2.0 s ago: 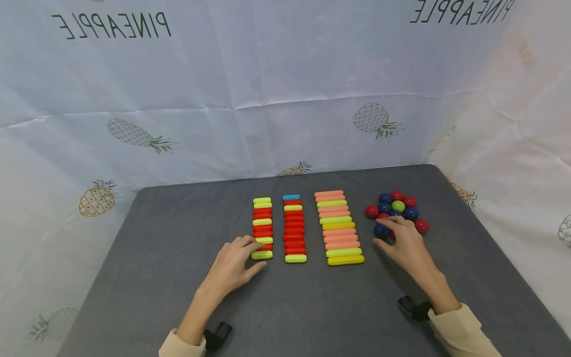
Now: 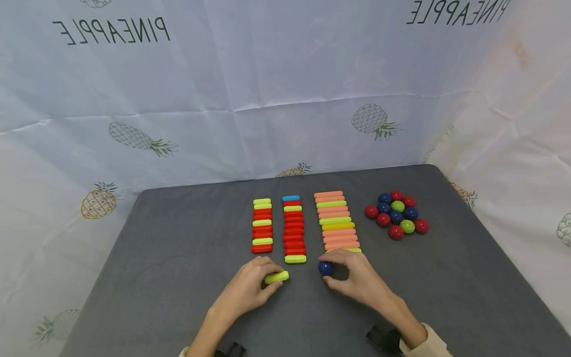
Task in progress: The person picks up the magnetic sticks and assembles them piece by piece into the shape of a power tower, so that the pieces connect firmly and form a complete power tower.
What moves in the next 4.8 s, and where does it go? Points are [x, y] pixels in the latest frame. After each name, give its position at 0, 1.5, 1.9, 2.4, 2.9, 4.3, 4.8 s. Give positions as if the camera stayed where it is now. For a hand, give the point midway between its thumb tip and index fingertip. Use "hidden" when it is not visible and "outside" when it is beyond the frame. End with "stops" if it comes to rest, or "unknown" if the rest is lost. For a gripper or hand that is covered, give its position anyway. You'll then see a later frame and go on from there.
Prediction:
short lime-green magnetic stick: [277, 278] [285, 294] [286, 295] [282, 298] [278, 296] [279, 293] [275, 298]
dark blue magnetic ball: [326, 267] [289, 276] [275, 282] [264, 295] [262, 299] [263, 300] [262, 326]
red magnetic ball: [395, 232] [395, 232] [395, 232] [393, 235] [388, 235] [296, 281] [285, 284]
left hand: [282, 284] [293, 283] [285, 289] [280, 306] [281, 304] [283, 301] [289, 292]
right hand: [323, 273] [341, 250] [391, 231] [394, 238] [384, 236] [292, 286] [280, 279]

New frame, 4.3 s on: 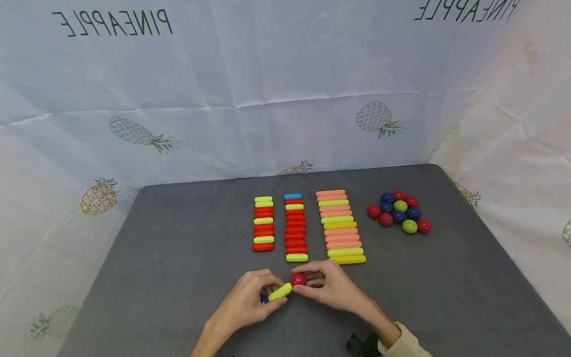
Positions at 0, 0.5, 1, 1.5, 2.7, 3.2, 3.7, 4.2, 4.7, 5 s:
short lime-green magnetic stick: [280, 292] [277, 297] [268, 301] [267, 304] [274, 295] stops
dark blue magnetic ball: [264, 298] [263, 325] [271, 321] [279, 322] [292, 303] stops
red magnetic ball: [298, 281] [287, 283] [265, 276] [253, 285] [255, 288] [253, 291] stops
short red magnetic stick: [263, 247] [263, 247] [263, 247] [260, 248] [268, 277] [264, 284] [269, 279] stops
left hand: [284, 300] [290, 291] [269, 283] [262, 293] [263, 294] [267, 290] stops
right hand: [293, 285] [282, 278] [267, 254] [259, 256] [268, 282] [264, 287] [289, 261] [365, 209] [370, 212] [372, 215]

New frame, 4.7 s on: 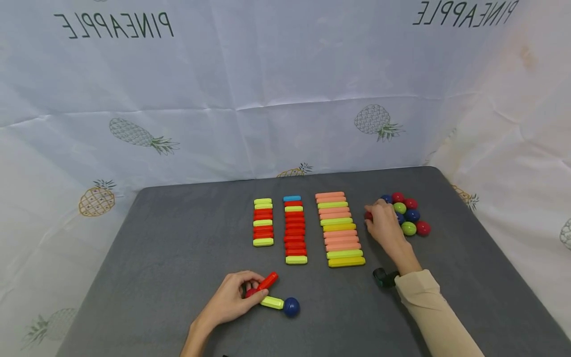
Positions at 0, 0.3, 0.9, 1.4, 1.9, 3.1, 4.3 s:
short red magnetic stick: [269, 282] [269, 282] [269, 281] [268, 282] [268, 282] [259, 284] [256, 284]
red magnetic ball: [368, 215] [370, 218] [367, 217] [323, 241] [290, 271] [270, 267] [267, 267]
short lime-green magnetic stick: [263, 242] [263, 242] [263, 242] [263, 242] [263, 242] [263, 242] [277, 254]
left hand: [266, 293] [266, 293] [266, 294] [265, 294] [265, 293] [264, 280] [261, 284]
right hand: [369, 214] [371, 217] [363, 219] [318, 247] [284, 280] [266, 247] [271, 260]

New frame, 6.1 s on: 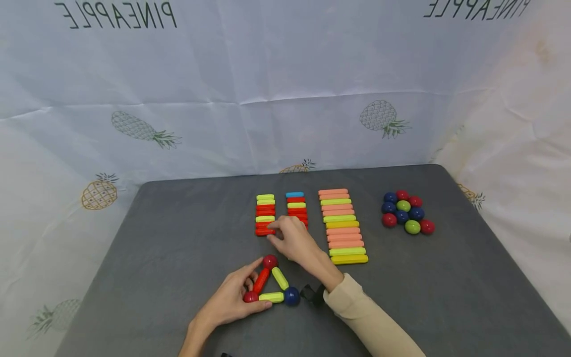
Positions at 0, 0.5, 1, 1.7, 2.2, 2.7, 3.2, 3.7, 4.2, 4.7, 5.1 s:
short lime-green magnetic stick: [271, 297] [272, 294] [272, 295] [272, 294] [269, 289] [266, 285] [263, 283] stops
dark blue magnetic ball: [292, 297] [292, 293] [292, 293] [291, 291] [289, 288] [285, 283] [283, 281] stops
red magnetic ball: [251, 297] [251, 296] [251, 296] [250, 296] [249, 289] [245, 286] stops
short red magnetic stick: [261, 281] [261, 279] [261, 280] [260, 279] [260, 274] [255, 271] [253, 268] stops
red magnetic ball: [269, 262] [269, 260] [269, 261] [268, 261] [267, 256] [264, 253] [262, 250] stops
short lime-green magnetic stick: [280, 279] [280, 276] [280, 277] [278, 276] [278, 272] [273, 267] [272, 265] stops
short red magnetic stick: [265, 232] [264, 235] [267, 241] [266, 252] [267, 248] [262, 246] [261, 243] stops
short red magnetic stick: [264, 226] [264, 226] [264, 226] [264, 226] [264, 226] [264, 225] [267, 235] [272, 227] [272, 249] [279, 272] [281, 271]
left hand: [268, 285] [268, 282] [268, 282] [267, 281] [265, 277] [262, 274] stops
right hand: [266, 237] [262, 240] [263, 243] [262, 258] [262, 254] [263, 228] [264, 237] [266, 232] [269, 256] [275, 281] [276, 281]

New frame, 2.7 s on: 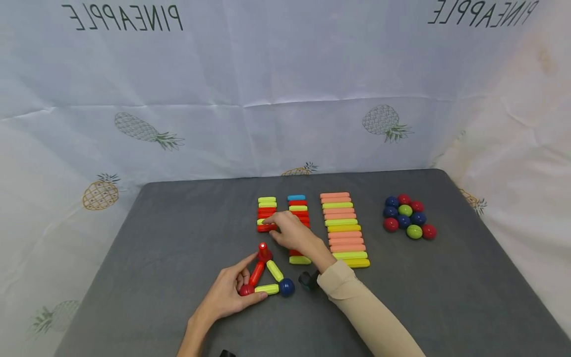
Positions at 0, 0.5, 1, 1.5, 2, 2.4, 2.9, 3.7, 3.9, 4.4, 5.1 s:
short lime-green magnetic stick: [267, 289] [264, 286] [264, 285] [265, 284] [265, 284] [265, 284] [264, 285] [268, 288] [269, 271] [267, 261] [267, 261]
dark blue magnetic ball: [286, 287] [284, 285] [284, 283] [283, 284] [283, 282] [283, 281] [283, 279] [273, 269] [267, 254] [258, 247] [259, 247]
red magnetic ball: [246, 290] [245, 288] [245, 286] [245, 286] [244, 286] [244, 286] [245, 288] [261, 310] [272, 291] [276, 278] [276, 278]
short red magnetic stick: [256, 274] [254, 271] [255, 269] [255, 269] [255, 269] [255, 269] [256, 268] [249, 294] [255, 286] [257, 280] [258, 279]
red magnetic ball: [266, 256] [263, 253] [263, 252] [262, 252] [264, 252] [263, 251] [264, 252] [236, 279] stops
short lime-green magnetic stick: [275, 271] [273, 268] [273, 267] [273, 267] [272, 265] [272, 266] [273, 265] [255, 273] [252, 266] [249, 262] [248, 262]
short red magnetic stick: [263, 249] [262, 246] [263, 245] [262, 245] [262, 244] [262, 244] [262, 245] [233, 271] stops
short red magnetic stick: [266, 228] [269, 238] [274, 230] [274, 252] [280, 276] [283, 275] [282, 275] [270, 262] [263, 248] [255, 240] [255, 240]
left hand: [263, 277] [262, 274] [261, 275] [262, 275] [261, 276] [261, 275] [253, 256] [244, 285] [242, 283] stops
right hand: [264, 231] [265, 240] [268, 235] [271, 259] [277, 284] [278, 285] [279, 283] [274, 265] [275, 238] [262, 226] [262, 233]

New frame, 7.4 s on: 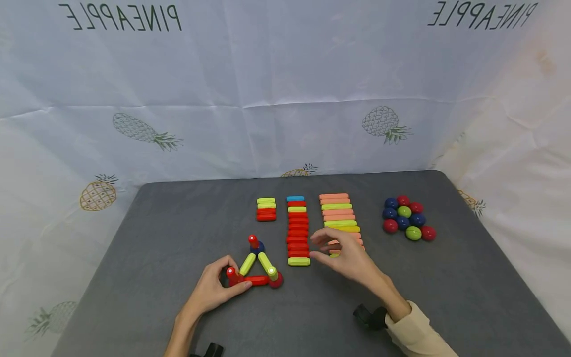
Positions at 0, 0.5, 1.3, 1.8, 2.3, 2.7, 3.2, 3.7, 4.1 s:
short red magnetic stick: [253, 241] [254, 241] [254, 242] [261, 246] stops
red magnetic ball: [390, 226] [386, 227] [381, 228] [314, 222] [257, 239] stops
right hand: [311, 253] [366, 228] [378, 229] [308, 226] [250, 244] [251, 245] [262, 239] [351, 212] [411, 222]

